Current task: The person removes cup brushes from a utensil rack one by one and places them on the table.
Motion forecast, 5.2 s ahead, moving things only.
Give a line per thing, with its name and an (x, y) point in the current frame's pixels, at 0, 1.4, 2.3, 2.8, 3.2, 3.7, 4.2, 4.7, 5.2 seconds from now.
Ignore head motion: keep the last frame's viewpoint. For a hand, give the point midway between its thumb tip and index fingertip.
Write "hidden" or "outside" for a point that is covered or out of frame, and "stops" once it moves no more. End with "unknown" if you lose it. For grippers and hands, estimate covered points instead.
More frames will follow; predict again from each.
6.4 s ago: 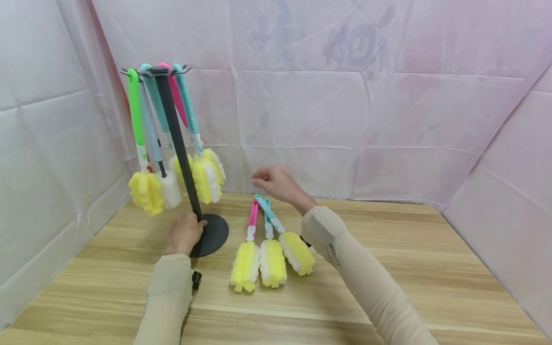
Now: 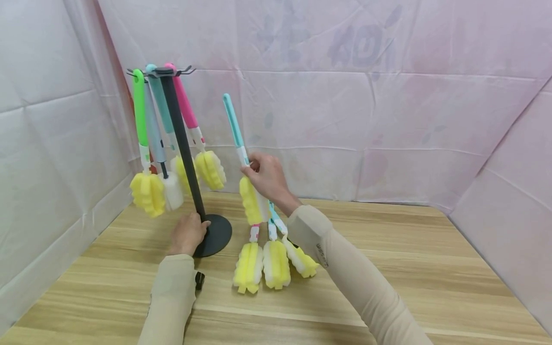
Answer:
teal-handled yellow sponge brush: hidden (258, 172) (264, 175) (268, 176) (271, 178) (273, 182) (281, 184) (289, 190) (292, 196)

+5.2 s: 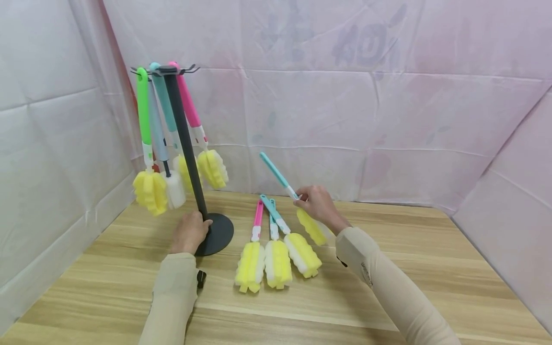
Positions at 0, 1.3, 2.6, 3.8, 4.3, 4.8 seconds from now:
teal-handled yellow sponge brush: (294, 196) (297, 222) (298, 222) stops
right hand: (304, 202) (308, 227) (308, 223) (303, 203) (297, 196) (290, 192)

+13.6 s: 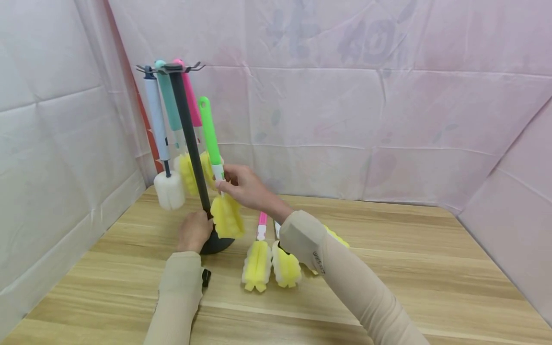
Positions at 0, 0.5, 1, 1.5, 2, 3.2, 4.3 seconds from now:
green-handled yellow sponge brush: (217, 169) (231, 167) (242, 168) (253, 169) (263, 168) (287, 167) (303, 167)
right hand: (222, 186) (236, 183) (246, 181) (257, 182) (269, 182) (295, 178) (311, 176)

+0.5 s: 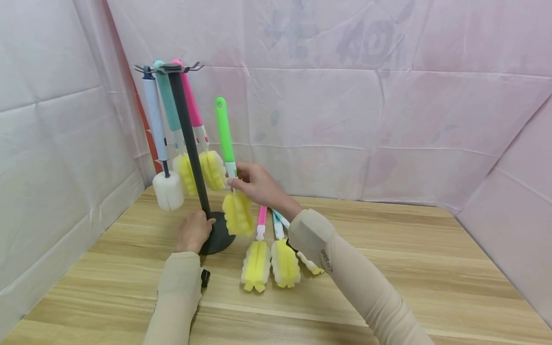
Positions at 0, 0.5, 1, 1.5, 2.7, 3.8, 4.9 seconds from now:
green-handled yellow sponge brush: (230, 167) (241, 168) (252, 169) (262, 168) (286, 167) (302, 167) (311, 191)
right hand: (235, 183) (245, 182) (256, 182) (268, 182) (294, 178) (310, 176) (320, 198)

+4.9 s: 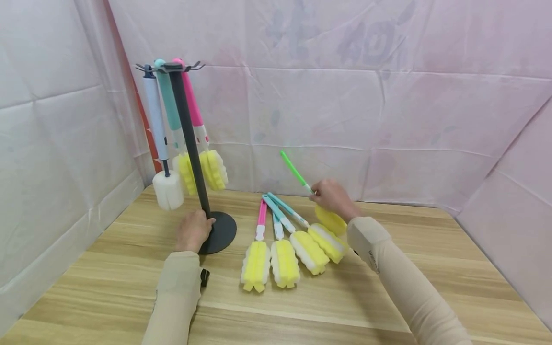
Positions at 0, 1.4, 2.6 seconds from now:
green-handled yellow sponge brush: (311, 192) (312, 216) (316, 217)
right hand: (321, 199) (329, 217) (362, 186)

